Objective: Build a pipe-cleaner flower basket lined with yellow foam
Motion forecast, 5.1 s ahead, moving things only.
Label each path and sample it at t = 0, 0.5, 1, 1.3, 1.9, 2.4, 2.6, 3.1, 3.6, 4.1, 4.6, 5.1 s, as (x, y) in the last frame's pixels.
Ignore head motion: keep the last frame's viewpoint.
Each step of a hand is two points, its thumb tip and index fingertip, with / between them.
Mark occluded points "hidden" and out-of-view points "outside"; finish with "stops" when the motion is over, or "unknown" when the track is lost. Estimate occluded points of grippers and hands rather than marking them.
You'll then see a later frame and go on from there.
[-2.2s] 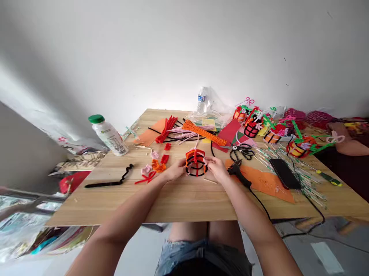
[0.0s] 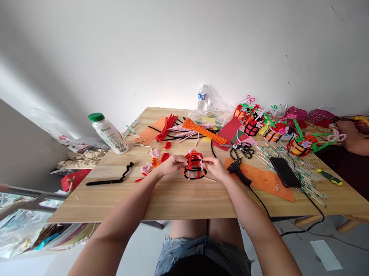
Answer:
orange, black and pink pipe-cleaner basket: (194, 165) (194, 164) (196, 162) (197, 163) (197, 159) (197, 158) (197, 157) (200, 156) (197, 157) (193, 159) (193, 158) (189, 155)
left hand: (190, 165)/(188, 170) (190, 164)/(189, 168) (187, 168)/(189, 156) (190, 167)/(187, 161) (190, 165)/(192, 163) (190, 163)/(196, 159) (190, 163)/(196, 160) (191, 162)/(186, 154) (194, 161)/(191, 155) (196, 161)/(189, 154) (195, 160)/(189, 155) (191, 158)/(187, 153)
right hand: (201, 164)/(200, 162) (202, 164)/(201, 164) (204, 163)/(205, 163) (204, 164)/(205, 164) (207, 164)/(206, 164) (206, 161)/(203, 160) (206, 157)/(204, 158) (208, 155)/(207, 158) (206, 156)/(204, 159) (200, 158)/(199, 161) (201, 157)/(200, 160) (206, 154)/(203, 155)

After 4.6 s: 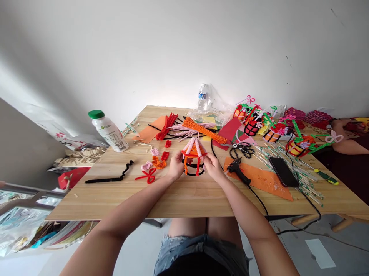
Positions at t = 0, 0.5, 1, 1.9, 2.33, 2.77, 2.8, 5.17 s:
orange, black and pink pipe-cleaner basket: (194, 157) (189, 154) (182, 150) (192, 158) stops
left hand: (196, 159)/(190, 154) (192, 157)/(187, 152) (188, 156)/(183, 151) (188, 168)/(189, 150) stops
right hand: (202, 156)/(201, 160) (207, 153)/(203, 154) (191, 164)/(191, 164) (202, 161)/(201, 149) (198, 167)/(198, 164) (198, 164)/(193, 163) (198, 163)/(193, 163) (235, 150)/(231, 147)

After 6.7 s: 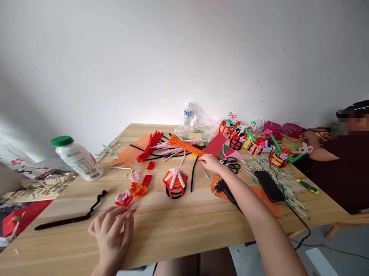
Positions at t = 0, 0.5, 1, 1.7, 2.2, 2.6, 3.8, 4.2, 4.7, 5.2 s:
orange, black and pink pipe-cleaner basket: (175, 182) (175, 182) (175, 182) (175, 182) (175, 182) (176, 174) (175, 168) (175, 162) stops
red foam sheet: (215, 146) (215, 146) (215, 146) (214, 145) (216, 178) (218, 233) (180, 208) (178, 206) (181, 204) (209, 141)
left hand: (129, 213)/(133, 213) (126, 211)/(129, 211) (127, 211)/(130, 212) (129, 213)/(130, 216) (174, 208)/(158, 185) (180, 182)/(162, 165) (179, 180)/(171, 159) (174, 173)/(166, 157) (149, 172)/(150, 168) (139, 172)/(140, 169)
right hand: (201, 161)/(199, 163) (187, 159)/(188, 156) (203, 157)/(205, 156) (201, 160)/(204, 159) (226, 182)/(224, 180) (259, 259)/(257, 246) (207, 218)/(203, 220) (207, 214)/(202, 214) (194, 207)/(194, 194) (216, 150)/(217, 149)

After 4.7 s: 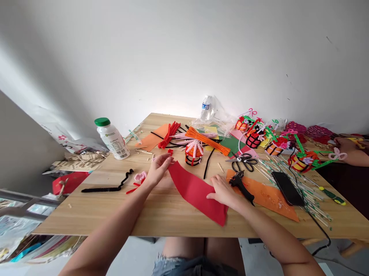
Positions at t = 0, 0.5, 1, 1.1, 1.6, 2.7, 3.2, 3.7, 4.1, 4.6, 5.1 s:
red foam sheet: (197, 192) (227, 136) (240, 147) stops
yellow foam sheet: (211, 130) (211, 130) (211, 130) (211, 130) (221, 133) (216, 162) (190, 204) stops
left hand: (172, 158)/(172, 155) (163, 157)/(163, 155) (168, 161)/(170, 156) (168, 161)/(170, 157) (168, 160)/(170, 157) (180, 174)/(169, 153) (165, 212)/(171, 211) (152, 206)/(152, 209) (155, 199)/(153, 202) (156, 201)/(157, 204) (182, 201)/(168, 204)
right hand: (208, 196)/(209, 185) (234, 146)/(234, 145) (212, 149)/(213, 147) (207, 150)/(208, 149) (228, 129)/(228, 130) (242, 177)/(230, 174) (227, 219)/(216, 217) (226, 207)/(223, 212) (225, 203)/(223, 206) (226, 205)/(221, 204) (226, 207)/(222, 206)

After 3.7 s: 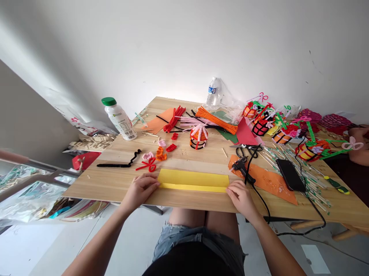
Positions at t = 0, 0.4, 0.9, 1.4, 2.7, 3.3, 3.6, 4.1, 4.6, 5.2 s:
yellow foam sheet: (193, 181) (193, 180) (194, 181) (194, 182) (197, 184) (195, 184) (194, 187) (197, 197) (208, 168) (201, 157)
left hand: (159, 182)/(159, 185) (162, 177)/(160, 179) (163, 178)/(164, 181) (186, 180)/(173, 182) (180, 185)/(168, 178) (155, 185)/(140, 175) (158, 187)/(151, 172) (183, 207)/(190, 203) (186, 164)/(187, 164) (196, 141)/(195, 144)
right hand: (227, 188)/(225, 192) (227, 184)/(225, 188) (227, 186)/(223, 186) (228, 188)/(223, 187) (219, 208)/(225, 193) (220, 208)/(225, 192) (226, 208)/(226, 193) (236, 211)/(232, 212) (225, 142)/(222, 140) (197, 171)/(195, 170)

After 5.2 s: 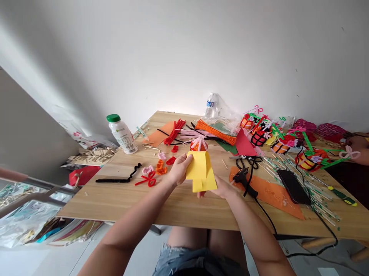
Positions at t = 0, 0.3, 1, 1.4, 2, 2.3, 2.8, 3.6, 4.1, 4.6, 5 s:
yellow foam sheet: (201, 170) (200, 168) (199, 164) (204, 165) (207, 166) (208, 164) (187, 180) (206, 161) (203, 169) (206, 164) (205, 162)
left hand: (195, 154)/(194, 157) (194, 154)/(193, 156) (197, 167)/(200, 155) (201, 165)/(208, 163) (204, 168)/(203, 164) (203, 168)/(201, 169) (186, 164)/(188, 175) (203, 169)/(203, 173) (204, 175)/(202, 175) (200, 171)/(203, 172) (200, 171)/(199, 173)
right hand: (197, 184)/(195, 184) (206, 172)/(207, 158) (204, 175)/(202, 177) (205, 170)/(206, 170) (209, 168)/(210, 162) (210, 169)/(213, 157) (213, 167)/(207, 164) (212, 164)/(217, 161) (209, 171)/(200, 170) (216, 169)/(208, 171) (209, 170)/(208, 175)

